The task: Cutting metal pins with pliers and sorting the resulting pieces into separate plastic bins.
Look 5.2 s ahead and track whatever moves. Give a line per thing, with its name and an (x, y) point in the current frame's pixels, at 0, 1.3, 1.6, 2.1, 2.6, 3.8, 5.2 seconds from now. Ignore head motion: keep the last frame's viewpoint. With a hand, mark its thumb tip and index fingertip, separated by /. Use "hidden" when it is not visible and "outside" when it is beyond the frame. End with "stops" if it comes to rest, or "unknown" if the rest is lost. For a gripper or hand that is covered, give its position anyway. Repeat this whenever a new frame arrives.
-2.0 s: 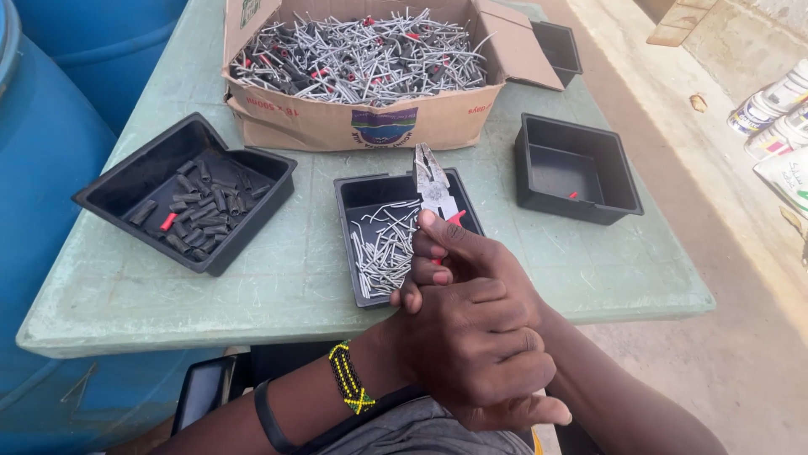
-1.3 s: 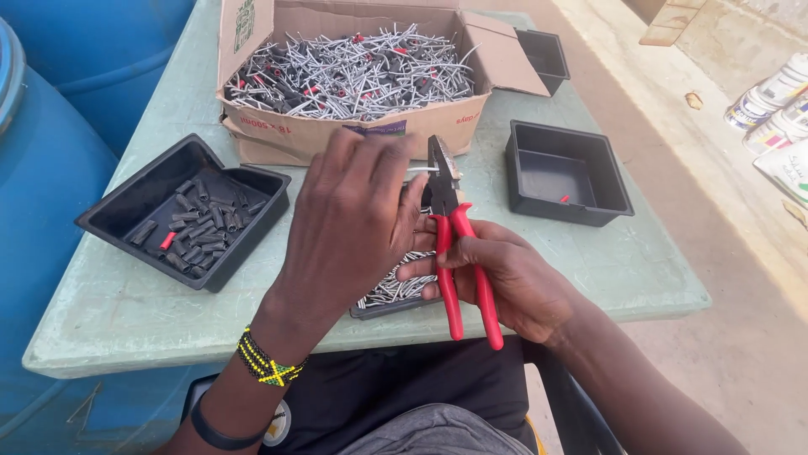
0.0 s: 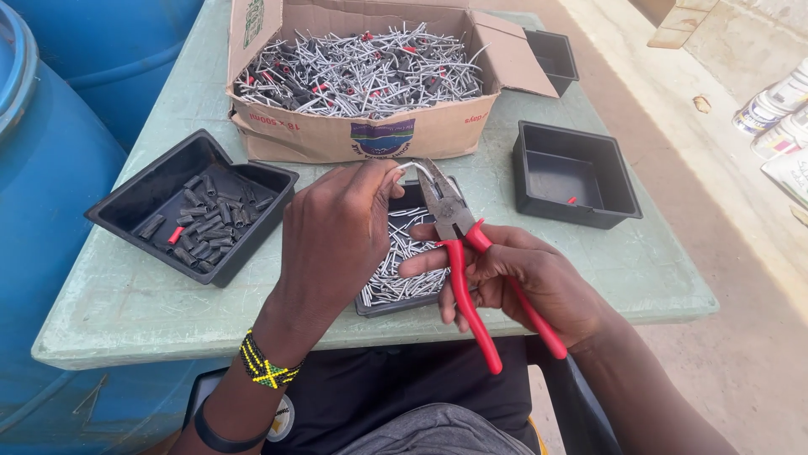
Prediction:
red-handled pliers: (461, 235) (498, 197) (479, 215) (475, 223) (522, 180) (563, 249) (446, 237)
thin silver metal pin: (410, 167) (406, 197) (415, 182) (413, 188) (401, 182) hidden hidden
left hand: (382, 178)/(393, 185) (396, 201)/(407, 231) (417, 195)/(403, 174) (413, 193)/(397, 200) (394, 196)/(398, 187) (438, 77)/(437, 79) (401, 183)/(405, 180)
right hand: (465, 263)/(415, 241) (513, 238)/(469, 213) (491, 246)/(460, 187) (486, 255)/(463, 193) (507, 204)/(497, 153) (574, 268)/(528, 245) (451, 277)/(421, 240)

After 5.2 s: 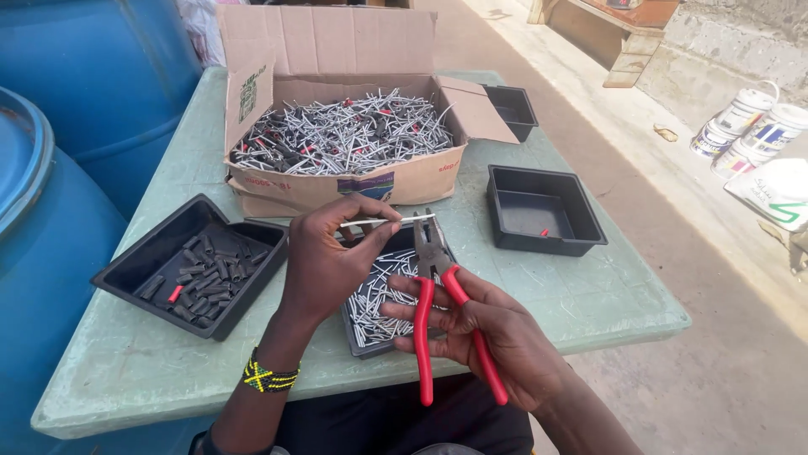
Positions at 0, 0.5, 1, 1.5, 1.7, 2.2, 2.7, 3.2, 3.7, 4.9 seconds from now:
red-handled pliers: (436, 270) (435, 267) (437, 268) (432, 260) (430, 261) (425, 269) (419, 271) (413, 269) (418, 273) (417, 279)
long bent silver metal pin: (386, 220) (409, 220) (400, 217) (397, 219) (395, 215) (402, 228) (408, 225) (399, 225) hidden hidden
left hand: (393, 224)/(396, 222) (398, 233)/(393, 230) (383, 223)/(390, 221) (384, 220)/(387, 220) (381, 216)/(385, 220) (397, 231)/(403, 229) (395, 249)/(412, 223) (384, 236)/(395, 230) (378, 229)/(402, 223) (384, 232)/(395, 230)
right hand: (442, 307)/(413, 275) (441, 313)/(410, 258) (442, 308)/(415, 254) (442, 303)/(413, 243) (437, 306)/(411, 243) (437, 311)/(405, 248) (434, 312)/(399, 270) (414, 308)/(402, 287) (428, 283)/(403, 284) (415, 316)/(398, 312)

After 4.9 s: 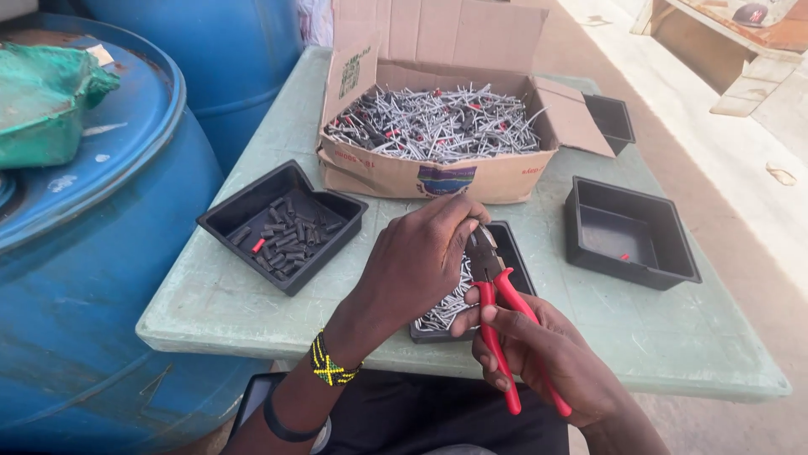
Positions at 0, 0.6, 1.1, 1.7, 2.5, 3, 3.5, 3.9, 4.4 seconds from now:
red-handled pliers: (490, 274) (489, 278) (493, 279) (493, 279) (496, 281) (502, 279) (501, 272) stops
long bent silver metal pin: hidden hidden hidden (498, 233) (496, 234) (498, 230) (501, 215) (503, 219) (504, 227)
left hand: (467, 223)/(478, 222) (464, 227)/(475, 231) (468, 227)/(481, 225) (484, 237)/(498, 214) (474, 253)/(503, 219) (484, 235)/(495, 219) (483, 222)/(495, 180) (476, 222)/(493, 183) (511, 270)/(493, 184)
right hand: (485, 310)/(465, 304) (480, 308)/(468, 307) (494, 284)/(469, 312) (483, 303)/(452, 302) (497, 276)/(467, 316) (495, 278)/(468, 321) (480, 274)/(468, 320) (501, 286)/(466, 301) (507, 282)/(475, 308)

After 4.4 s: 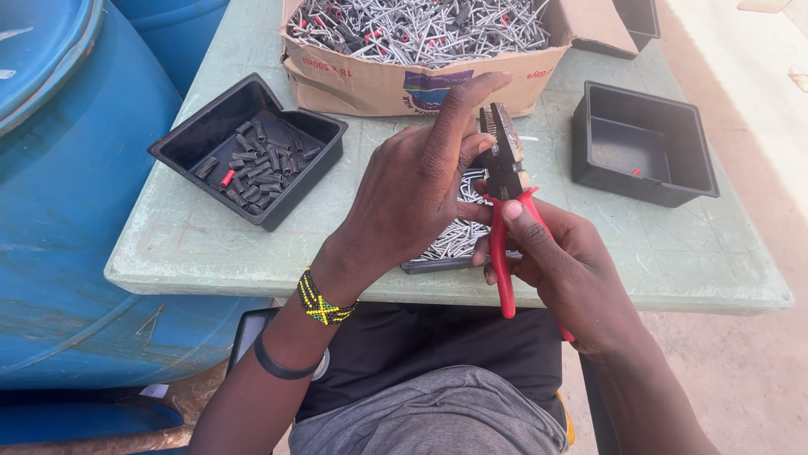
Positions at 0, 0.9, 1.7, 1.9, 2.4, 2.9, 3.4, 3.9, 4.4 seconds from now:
red-handled pliers: (509, 191) (513, 192) (513, 197) (516, 197) (530, 207) (526, 203) (540, 217) (574, 218) (613, 244)
long bent silver metal pin: (508, 139) (511, 142) (517, 143) (521, 142) (534, 148) (537, 146) (548, 156) (568, 147) (552, 150)
left hand: (515, 191)/(496, 83) (488, 148)/(505, 87) (481, 159)/(514, 81) (483, 145)/(514, 75) (487, 160)/(529, 83) (503, 153)/(531, 83) (503, 163)/(544, 83) (516, 166)/(535, 102) (510, 194)/(600, 191)
right hand: (510, 205)/(473, 237) (519, 197)/(472, 215) (505, 207)/(456, 208) (514, 208)/(459, 205) (502, 205)/(500, 256) (515, 212)/(465, 190) (521, 260)/(494, 214) (540, 252)/(529, 190) (579, 278)/(565, 185)

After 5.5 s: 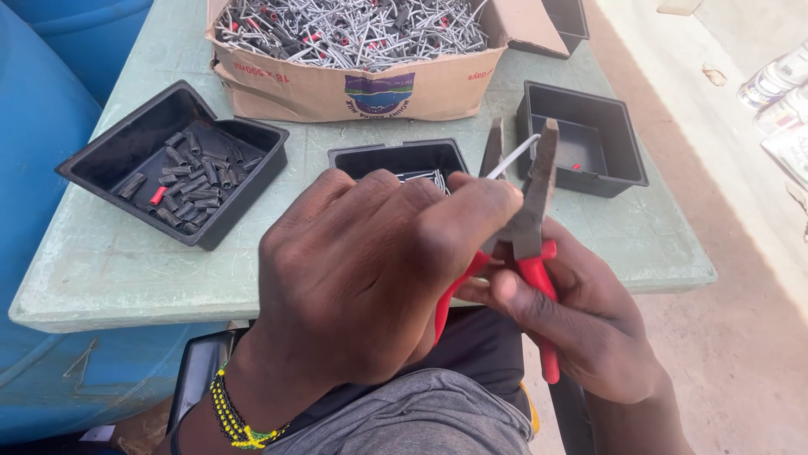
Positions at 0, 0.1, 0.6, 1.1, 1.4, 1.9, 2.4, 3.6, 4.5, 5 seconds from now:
red-handled pliers: (509, 249) (508, 223) (488, 203) (518, 142) (519, 114) (512, 104) (499, 110) (461, 168) (463, 172) (463, 196)
long bent silver metal pin: (508, 161) (505, 160) (495, 130) (488, 111) (498, 64) (479, 50) (468, 68) (412, 120) (415, 119) (421, 163)
left hand: (461, 240)/(502, 187) (461, 227)/(491, 188) (466, 176)/(474, 165) (488, 187)/(456, 159) (464, 175)/(484, 202) (479, 184)/(484, 156) (477, 230)/(465, 192) (396, 145)/(402, 161) (396, 125)/(397, 173) (343, 183)/(366, 186)
right hand: (500, 286)/(474, 198) (503, 256)/(478, 177) (471, 209)/(457, 224) (500, 126)/(493, 170) (495, 110)/(450, 102) (470, 139)/(454, 167) (474, 129)/(463, 183) (460, 195)/(423, 208) (462, 203)/(425, 207) (493, 235)/(477, 253)

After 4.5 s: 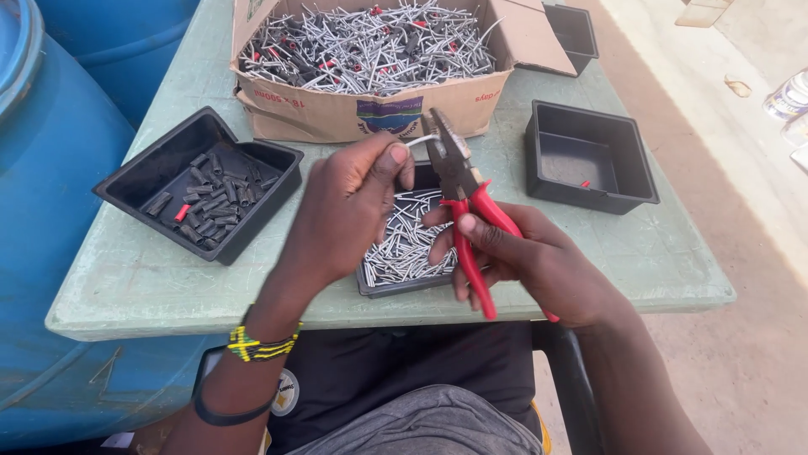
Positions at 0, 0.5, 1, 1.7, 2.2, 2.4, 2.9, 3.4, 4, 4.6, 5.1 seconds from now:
red-handled pliers: (463, 191) (465, 213) (463, 198) (457, 193) (496, 182) (503, 176) (490, 181) (477, 188) (475, 193) (464, 205) (465, 210)
long bent silver metal pin: (417, 142) (424, 182) (414, 146) (387, 148) hidden hidden hidden hidden hidden hidden hidden
short silver metal pin: hidden hidden hidden hidden hidden hidden hidden (352, 31) (429, 103) (434, 166) (439, 176)
left hand: (399, 148)/(401, 192) (350, 201)/(372, 204) (397, 146)/(408, 185) (385, 153)/(393, 159) (360, 135)/(376, 120) (337, 82)/(349, 72) (387, 78)/(378, 74) (362, 30)/(369, 20) (414, 93)/(399, 91) (424, 165)/(410, 168) (425, 178)/(422, 181)
right hand: (461, 220)/(428, 224) (494, 251)/(479, 268) (479, 230)/(421, 237) (487, 204)/(411, 212) (517, 190)/(452, 197) (522, 183)/(453, 189) (509, 194)/(446, 198) (494, 198)/(435, 207) (496, 213)/(436, 201) (476, 226)/(428, 210) (460, 231)/(424, 224)

